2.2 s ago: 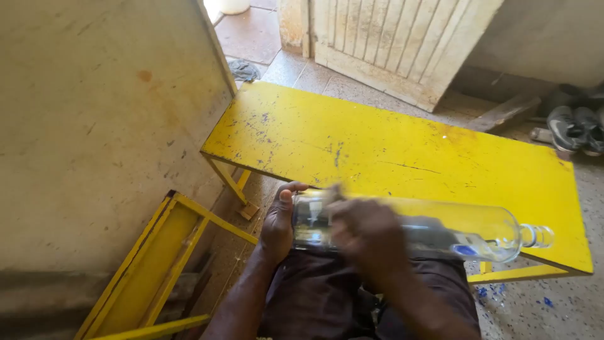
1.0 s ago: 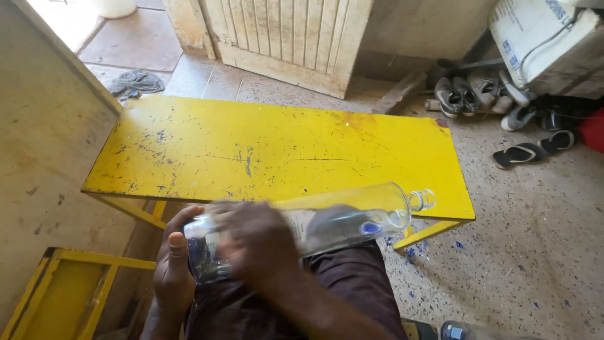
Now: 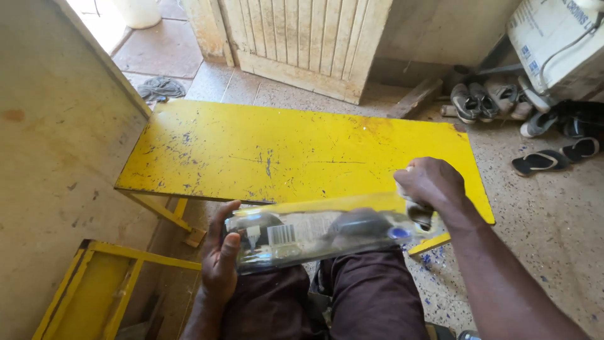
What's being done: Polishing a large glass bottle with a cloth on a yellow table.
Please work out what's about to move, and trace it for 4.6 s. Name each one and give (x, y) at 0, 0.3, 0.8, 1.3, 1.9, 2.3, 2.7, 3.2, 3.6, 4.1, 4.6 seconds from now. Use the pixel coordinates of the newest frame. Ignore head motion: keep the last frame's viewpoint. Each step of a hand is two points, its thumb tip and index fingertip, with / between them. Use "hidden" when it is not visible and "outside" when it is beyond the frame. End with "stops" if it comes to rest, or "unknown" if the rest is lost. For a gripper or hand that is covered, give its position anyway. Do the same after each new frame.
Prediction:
large clear glass bottle: (330, 229) (337, 227) (331, 227) (325, 225) (330, 226) (332, 228) (334, 226) (334, 225) (335, 224) (339, 220) (338, 231)
beige cloth: (417, 200) (314, 211) (422, 201) (415, 201) (412, 201) (413, 201) (412, 201) (413, 203) (411, 204) (412, 208) (422, 212)
left hand: (234, 235)/(237, 205) (226, 235)/(233, 206) (232, 223)/(235, 197) (318, 241)/(305, 207) (347, 238)/(335, 206) (351, 237)/(339, 203) (352, 236)/(350, 200) (353, 244)/(363, 223) (391, 248)/(359, 203) (374, 226)/(345, 191) (354, 238)/(330, 198)
right hand: (400, 175)/(412, 187) (277, 197)/(288, 197) (414, 179)/(421, 179) (411, 171)/(419, 178) (411, 172)/(417, 177) (412, 175)/(417, 173) (413, 174)/(418, 172) (416, 180)/(418, 177) (415, 184)/(419, 178) (416, 189)/(419, 183) (429, 212)/(433, 203)

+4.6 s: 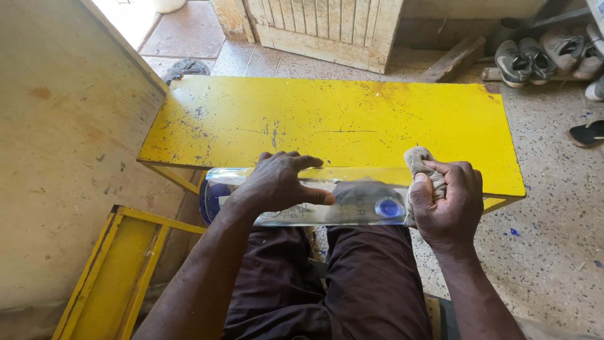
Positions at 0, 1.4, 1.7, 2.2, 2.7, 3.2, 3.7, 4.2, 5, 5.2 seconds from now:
large clear glass bottle: (326, 196) (339, 185) (340, 183) (338, 182) (338, 182) (336, 184) (333, 184) stops
beige cloth: (423, 179) (349, 292) (363, 276) stops
left hand: (337, 202)/(320, 163) (235, 150)/(244, 138) (226, 147)/(230, 130) (221, 145)/(228, 129) (219, 144)/(229, 129) (217, 146)/(228, 131) (218, 147)/(229, 132) (220, 147)/(226, 133) (223, 150)/(227, 136) (226, 151)/(230, 136)
right hand: (425, 177)/(430, 168) (327, 297)/(325, 269) (327, 173)/(326, 147) (321, 141)/(320, 143) (315, 158)/(315, 158) (327, 131)/(329, 133) (361, 96)/(359, 103) (349, 148)/(356, 140) (343, 158)/(343, 156) (340, 162)/(337, 159)

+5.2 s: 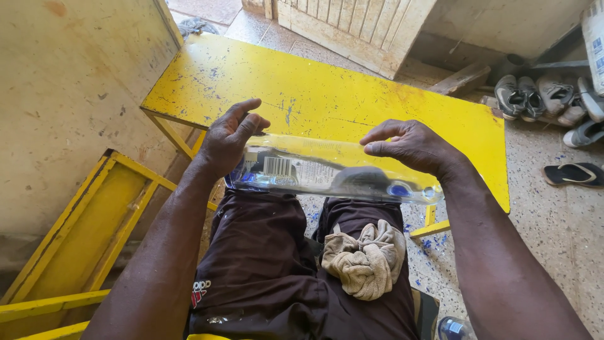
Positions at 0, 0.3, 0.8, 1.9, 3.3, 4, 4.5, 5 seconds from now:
left hand: (256, 114)/(259, 101) (257, 115)/(261, 102) (257, 115)/(263, 104) (257, 116)/(263, 106) (259, 123)/(262, 109) (241, 142)/(242, 122) (264, 152)/(253, 134) (252, 127)/(255, 127)
right hand: (365, 148)/(361, 145) (364, 139)/(361, 140) (368, 149)/(365, 148) (374, 147)/(375, 147) (364, 128)/(361, 137) (326, 147)/(340, 155) (306, 147)/(333, 141) (304, 134)/(318, 133)

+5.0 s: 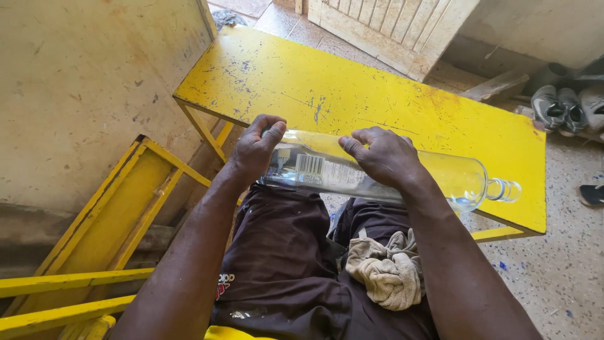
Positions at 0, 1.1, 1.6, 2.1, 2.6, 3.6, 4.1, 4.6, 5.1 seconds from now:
large clear glass bottle: (379, 171) (375, 169) (375, 170) (372, 171) (369, 173) (387, 169) (393, 168) (396, 171) (398, 169)
left hand: (285, 124)/(286, 124) (283, 125)/(284, 124) (287, 129)/(288, 127) (285, 132)/(285, 127) (278, 135)/(277, 129) (300, 129)/(300, 126) (292, 124)/(301, 126) stops
right hand: (338, 134)/(350, 134) (387, 185)/(425, 138) (383, 185)/(425, 132) (400, 182)/(426, 156) (394, 161)/(423, 152) (368, 166)/(406, 147) (367, 176)/(409, 145) (351, 176)/(407, 154) (318, 168)/(376, 148)

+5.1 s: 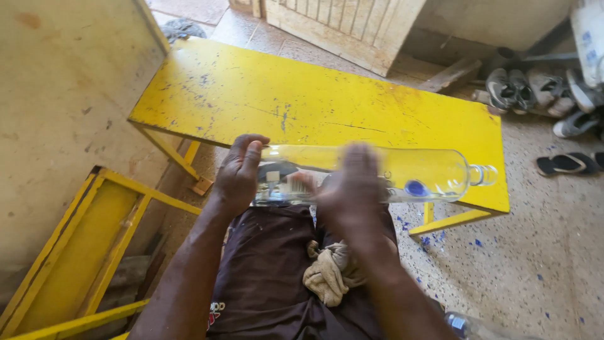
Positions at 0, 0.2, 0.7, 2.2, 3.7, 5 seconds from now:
large clear glass bottle: (368, 174) (360, 176) (372, 180) (368, 174) (370, 178) (356, 180)
left hand: (255, 145)/(269, 143) (246, 150)/(262, 145) (253, 155)/(269, 146) (252, 132)/(268, 137) (359, 200)/(352, 161) (321, 139)/(302, 153)
right hand: (289, 182)/(344, 153) (287, 189)/(298, 155) (278, 206)/(326, 151) (250, 201)/(312, 137) (348, 143)/(358, 147) (345, 151)/(348, 160)

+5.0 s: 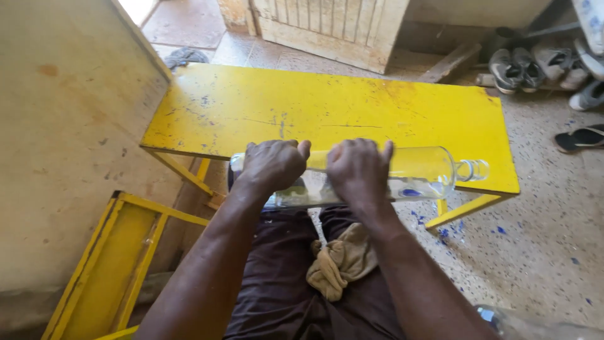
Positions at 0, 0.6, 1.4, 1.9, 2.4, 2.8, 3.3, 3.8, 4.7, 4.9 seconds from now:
large clear glass bottle: (351, 176) (356, 178) (343, 188) (330, 190) (331, 191) (334, 184) (331, 180) (329, 178) (327, 183) (328, 183)
beige cloth: (342, 261) (342, 261) (342, 261) (342, 261) (342, 261) (342, 261) (368, 240) (376, 195) (371, 200) (326, 184)
left hand: (311, 141)/(298, 156) (313, 139)/(303, 158) (300, 178)/(292, 159) (374, 196)/(357, 163) (388, 212)/(380, 185) (337, 179)/(305, 153) (341, 168)/(301, 166) (342, 174)/(304, 158) (336, 200)/(305, 159) (329, 202)/(306, 158)
right hand: (336, 149)/(342, 158) (353, 167)/(399, 147) (436, 163)/(435, 146) (411, 157)/(412, 158) (419, 162)/(418, 158) (396, 174)/(402, 168) (403, 214)/(393, 206) (380, 164)/(401, 142) (396, 154)/(400, 148) (306, 171)/(306, 164)

